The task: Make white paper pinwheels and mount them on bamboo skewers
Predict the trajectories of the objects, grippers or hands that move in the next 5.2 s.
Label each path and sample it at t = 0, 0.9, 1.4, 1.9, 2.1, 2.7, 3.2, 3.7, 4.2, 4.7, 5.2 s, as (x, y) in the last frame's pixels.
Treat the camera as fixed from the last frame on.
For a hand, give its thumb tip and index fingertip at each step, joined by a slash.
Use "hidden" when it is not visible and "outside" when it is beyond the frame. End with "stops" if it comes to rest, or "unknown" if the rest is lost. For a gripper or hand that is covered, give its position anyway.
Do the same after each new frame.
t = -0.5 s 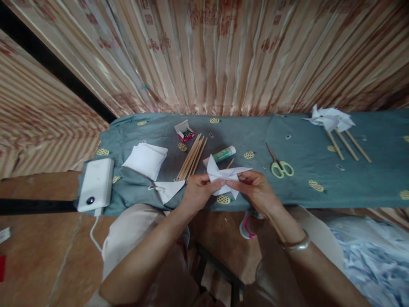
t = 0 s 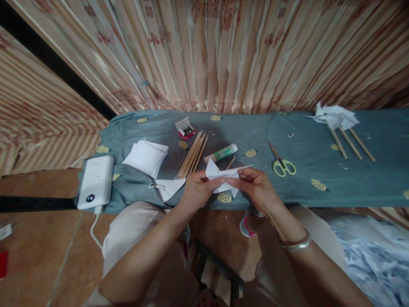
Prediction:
white paper pinwheel: (225, 177) (224, 176) (224, 176) (225, 177) (225, 177) (229, 180) (291, 156) (290, 181) (228, 204) (229, 198) (229, 197)
bamboo skewer: (220, 177) (220, 177) (220, 177) (220, 177) (220, 177) (220, 177) (227, 177) (234, 214) (226, 206) stops
left hand: (230, 179)/(224, 179) (229, 178)/(223, 177) (229, 177)/(223, 176) (231, 179)/(224, 178) (231, 178)/(224, 176) (234, 181)/(228, 177) (223, 183)/(227, 177) (226, 215)/(227, 211) (226, 214)/(228, 216) (226, 213)/(227, 219) (226, 214)/(226, 222)
right hand: (226, 181)/(228, 176) (225, 179)/(228, 177) (224, 178)/(223, 175) (225, 179)/(227, 181) (226, 179)/(226, 179) (229, 185)/(227, 180) (295, 158)/(291, 155) (295, 186)/(286, 178) (238, 205)/(231, 204) (239, 198)/(232, 196) (241, 200)/(232, 194)

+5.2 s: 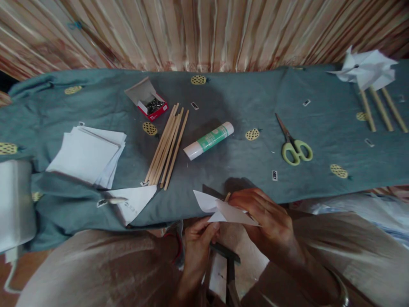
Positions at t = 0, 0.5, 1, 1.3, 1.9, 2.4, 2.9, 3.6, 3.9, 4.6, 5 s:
white paper pinwheel: (222, 211) (223, 209) (224, 209) (224, 209) (225, 209) (224, 210) (224, 205) (219, 194) stops
bamboo skewer: (217, 222) (217, 222) (217, 222) (217, 222) (217, 222) (217, 223) (217, 224) (217, 266) (220, 286) (235, 296) (232, 294)
left hand: (219, 221)/(220, 229) (219, 221)/(219, 226) (219, 221)/(221, 228) (220, 222)/(220, 228) (219, 222)/(220, 226) (219, 222)/(220, 227) (219, 222)/(220, 225) (228, 239)/(222, 226) (234, 249)/(223, 234) (243, 258)/(230, 236) (241, 257)/(230, 236)
right hand: (240, 211)/(228, 208) (241, 210)/(229, 206) (241, 210)/(230, 206) (240, 209)/(230, 207) (239, 210)/(230, 206) (240, 210)/(230, 207) (235, 206)/(227, 203) (227, 192)/(224, 194) (227, 190)/(224, 188) (218, 188)/(220, 178) (218, 187)/(221, 179)

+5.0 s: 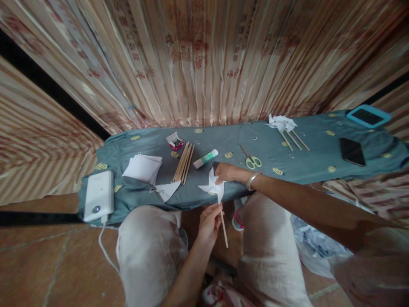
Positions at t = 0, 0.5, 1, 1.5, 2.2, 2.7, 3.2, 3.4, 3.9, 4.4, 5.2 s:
white paper pinwheel: (214, 185) (214, 186) (218, 180) (222, 157) (217, 145) (214, 147) (211, 145) (210, 144) (216, 144) (214, 140) (214, 140)
bamboo skewer: (222, 220) (222, 220) (221, 219) (218, 191) (210, 174) (208, 176) (207, 175) (206, 174) (210, 174) (208, 170) (208, 169)
left hand: (225, 206)/(222, 206) (224, 206)/(221, 205) (226, 204)/(223, 204) (226, 179)/(221, 179) (217, 165)/(213, 166) (216, 166)/(212, 166) (214, 166)/(208, 166) (213, 166)/(208, 165) (217, 167)/(213, 168) (213, 165)/(210, 168) (213, 165)/(209, 167)
right hand: (213, 183)/(215, 180) (210, 179)/(212, 177) (218, 181)/(224, 179) (223, 158)/(223, 159) (226, 143)/(224, 147) (221, 150)/(221, 154) (215, 153)/(214, 156) (211, 160)/(208, 160) (211, 159)/(210, 158) (228, 146)/(226, 150) (223, 151)/(224, 155)

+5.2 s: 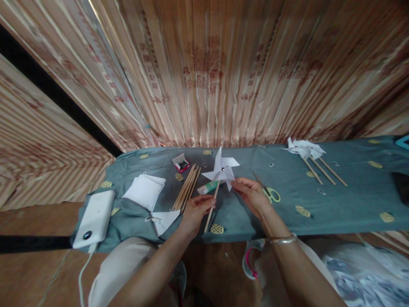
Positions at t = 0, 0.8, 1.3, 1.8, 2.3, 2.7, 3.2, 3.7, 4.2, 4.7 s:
white paper pinwheel: (222, 169) (223, 168) (227, 171) (225, 171) (229, 173) (230, 174) (226, 172) (225, 171) (221, 168) (232, 177)
bamboo skewer: (213, 203) (214, 203) (216, 206) (216, 206) (216, 207) (217, 206) (217, 205) (216, 204) (212, 202) (219, 210)
left hand: (219, 200)/(215, 199) (219, 201)/(216, 199) (222, 203)/(218, 204) (222, 203)/(218, 203) (223, 205)/(219, 205) (224, 206)/(219, 205) (222, 203)/(218, 203) (222, 203)/(218, 203) (218, 199)/(214, 199) (226, 208)/(221, 208)
right hand: (231, 183)/(233, 187) (227, 186)/(226, 186) (234, 180)/(231, 180) (228, 184)/(226, 183) (247, 172)/(243, 176) (242, 177)/(241, 178) (235, 180)/(234, 181) (233, 181)/(231, 183) (238, 177)/(233, 191) (245, 174)/(242, 178)

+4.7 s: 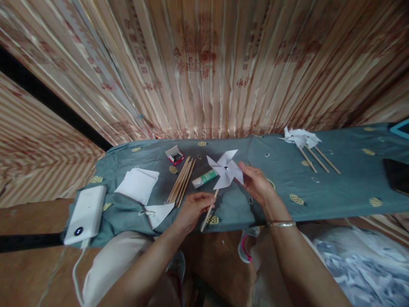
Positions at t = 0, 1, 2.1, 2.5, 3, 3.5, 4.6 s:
right hand: (239, 164)/(236, 169) (232, 170)/(230, 172) (225, 174)/(223, 176) (239, 165)/(236, 171) (237, 167)/(237, 170) (233, 170)/(234, 172) (226, 175)/(226, 177)

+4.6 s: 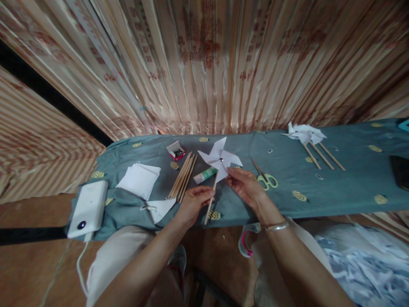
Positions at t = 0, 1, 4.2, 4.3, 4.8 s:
white paper pinwheel: (221, 159) (222, 162) (288, 132) stops
bamboo skewer: (213, 194) (214, 201) (304, 154) stops
left hand: (219, 192)/(214, 192) (221, 196)/(217, 194) (160, 225)/(162, 232) (147, 170)/(147, 188) (148, 186)/(145, 175)
right hand: (228, 170)/(228, 172) (218, 185)/(220, 184) (278, 172)/(276, 165) stops

